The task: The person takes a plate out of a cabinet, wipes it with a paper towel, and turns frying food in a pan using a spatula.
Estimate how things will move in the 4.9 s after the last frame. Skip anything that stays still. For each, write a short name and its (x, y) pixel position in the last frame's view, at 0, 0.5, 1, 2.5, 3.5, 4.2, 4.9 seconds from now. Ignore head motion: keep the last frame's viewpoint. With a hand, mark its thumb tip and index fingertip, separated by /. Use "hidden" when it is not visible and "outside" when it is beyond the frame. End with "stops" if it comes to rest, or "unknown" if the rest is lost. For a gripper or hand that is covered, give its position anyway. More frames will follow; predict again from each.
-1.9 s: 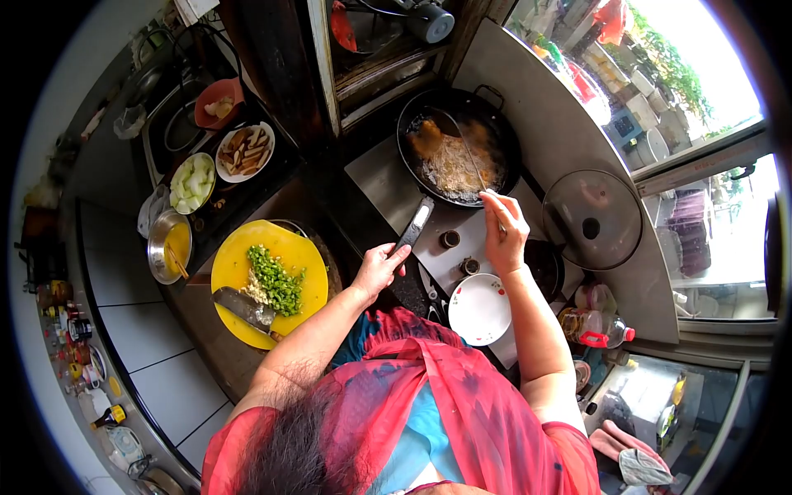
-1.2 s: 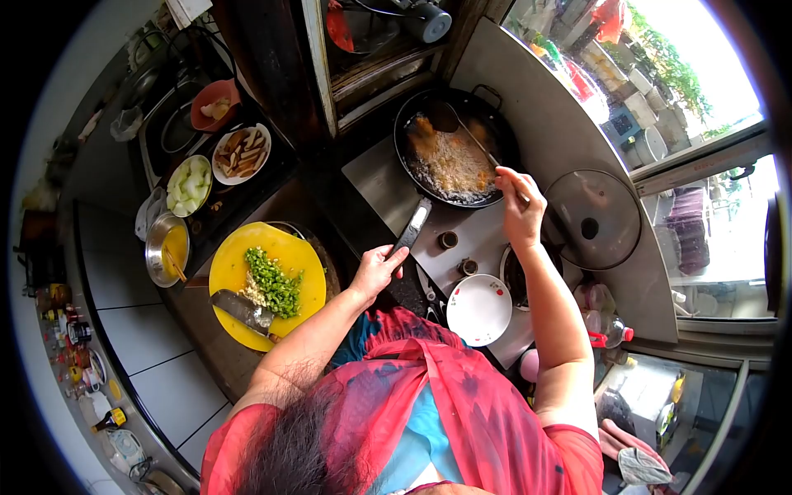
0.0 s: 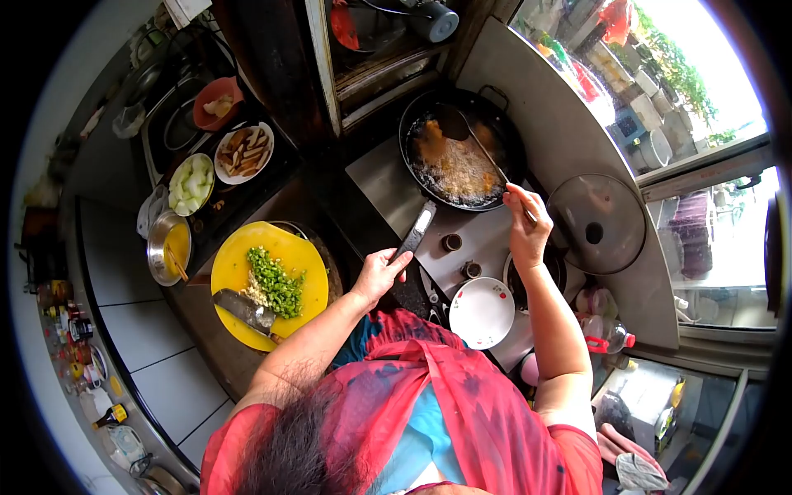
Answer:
long-handled metal spatula: (484, 151) (471, 148) (493, 136) (496, 134) (496, 136) (479, 155) (469, 175)
right hand: (510, 196)/(511, 185) (497, 189)/(492, 180) (521, 166)/(518, 158) (514, 181)/(512, 171) (530, 167)/(527, 160) (522, 202)/(517, 193) (504, 232)/(499, 222)

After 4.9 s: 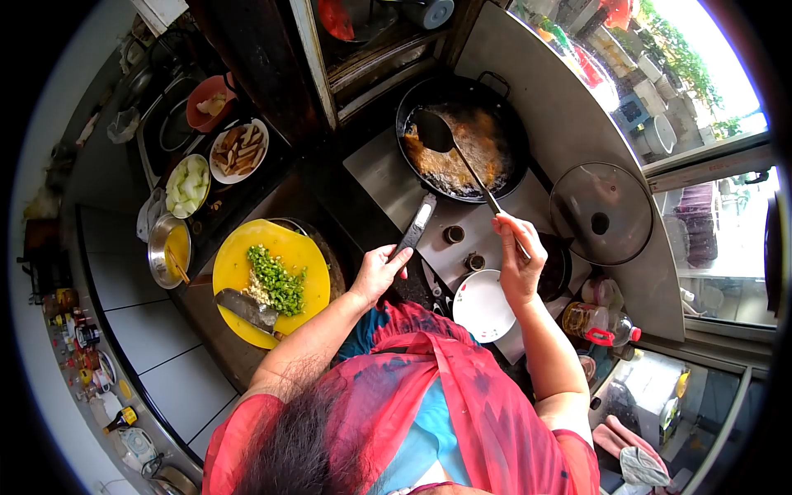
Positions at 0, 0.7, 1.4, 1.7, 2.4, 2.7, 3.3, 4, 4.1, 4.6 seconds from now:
long-handled metal spatula: (469, 168) (466, 157) (472, 137) (470, 143) (468, 143) (465, 142) (461, 132) (476, 152) stops
right hand: (506, 228)/(501, 218) (509, 209)/(504, 191) (525, 162)/(539, 174) (528, 173)/(544, 185) (520, 178)/(534, 190) (518, 178)/(532, 188) (522, 171)/(519, 171) (523, 189)/(536, 207) (529, 196)/(539, 206) (544, 194)/(543, 185)

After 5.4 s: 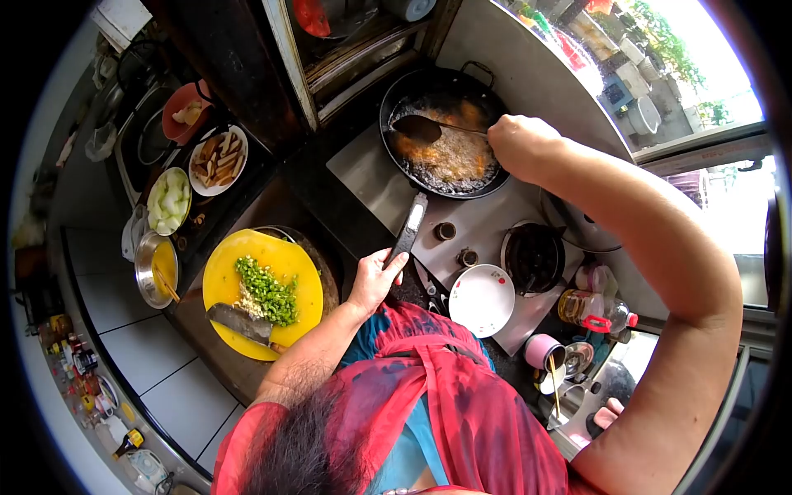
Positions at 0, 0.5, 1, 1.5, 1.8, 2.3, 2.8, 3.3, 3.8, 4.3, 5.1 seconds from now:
long-handled metal spatula: (454, 127) (461, 131) (470, 137) (459, 138) (453, 111) (456, 136) (462, 147) (464, 152) (452, 142) (454, 156) (467, 159)
right hand: (515, 159)/(510, 157) (509, 160)/(518, 166) (514, 179)/(523, 193) (508, 187)/(504, 186) (499, 136)/(502, 133) (492, 169)/(499, 189) (495, 193)/(500, 209) (495, 203)/(502, 209) (476, 181)/(473, 198) (494, 200)/(498, 212) (515, 217)/(519, 217)

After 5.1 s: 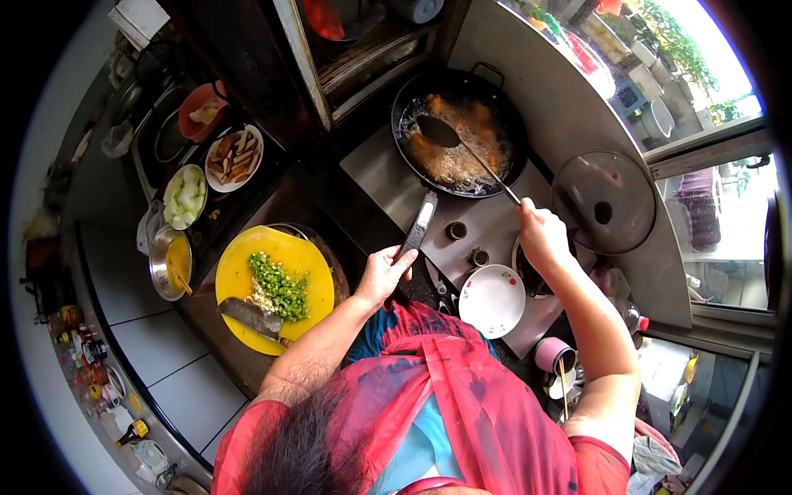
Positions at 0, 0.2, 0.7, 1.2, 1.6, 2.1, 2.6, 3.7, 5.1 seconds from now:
long-handled metal spatula: (475, 157) (461, 154) (461, 131) (487, 125) (537, 137) (501, 139) (493, 163) (497, 175) (482, 155)
golden fried food pieces: (452, 140) (452, 140) (452, 142) (455, 144) (457, 142) (454, 140) (453, 138) (452, 151) (436, 140)
right hand: (523, 215)/(527, 214) (510, 215)/(510, 210) (490, 175)/(493, 181) (522, 189)/(525, 189) (559, 200)/(563, 197) (525, 172)/(522, 184) (535, 204)/(533, 217) (543, 234)/(550, 239) (538, 176)/(547, 179)

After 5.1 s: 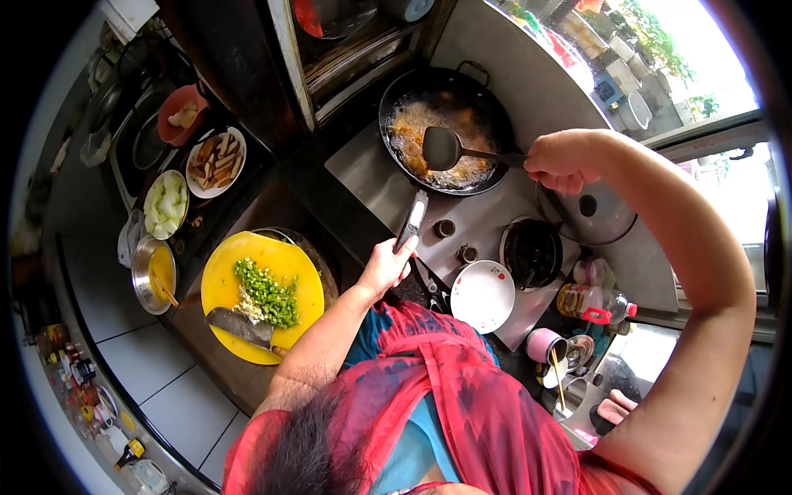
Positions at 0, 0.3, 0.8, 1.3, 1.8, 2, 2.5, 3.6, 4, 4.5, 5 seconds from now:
long-handled metal spatula: (478, 153) (480, 151) (481, 148) (477, 149) (484, 175) (494, 184) (488, 183) (505, 184) (489, 158) (529, 119) (521, 151)
golden fried food pieces: (438, 140) (444, 137) (454, 141) (452, 141) (477, 148) (487, 150) (489, 153) (470, 143) (463, 131) (469, 140) (451, 134)
right hand: (533, 173)/(542, 176) (527, 168)/(535, 173) (539, 150)/(548, 153) (532, 158)/(545, 173) (520, 215)/(528, 228) (530, 225)/(534, 238) (529, 223)/(533, 230) (545, 235)/(549, 209) (524, 209)/(528, 192) (563, 167)/(562, 165) (554, 157)/(554, 163)

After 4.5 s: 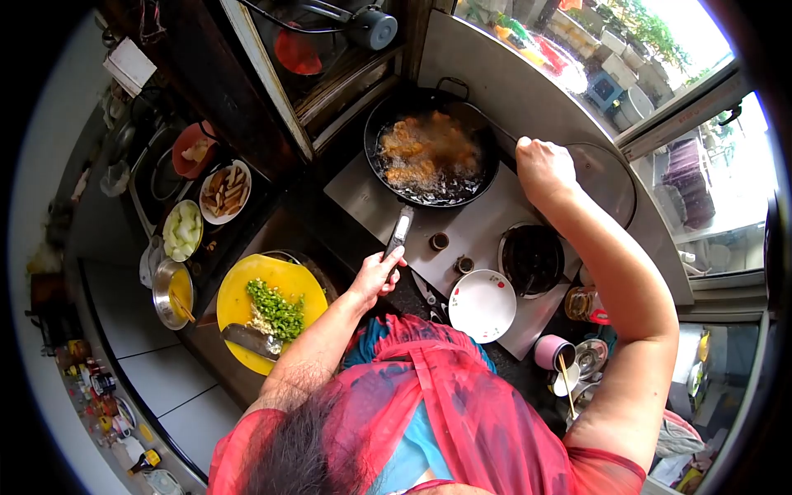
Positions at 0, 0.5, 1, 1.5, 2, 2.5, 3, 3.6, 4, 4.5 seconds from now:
long-handled metal spatula: (490, 123) (498, 156) (446, 166) (471, 181) (478, 171) (472, 192) (469, 165) (457, 168) (465, 176) (441, 165)
golden fried food pieces: (424, 151) (423, 151) (415, 143) (426, 152) (423, 162) (415, 164) (415, 161) (408, 160) stops
right hand: (531, 164)/(530, 162) (531, 157)/(533, 164) (478, 186)/(481, 193) (512, 213)/(517, 211) (520, 210)/(525, 207) (524, 220)/(529, 230) (532, 214)/(541, 214) (515, 189)/(526, 192) (521, 189)/(537, 203) (512, 182)/(512, 183)

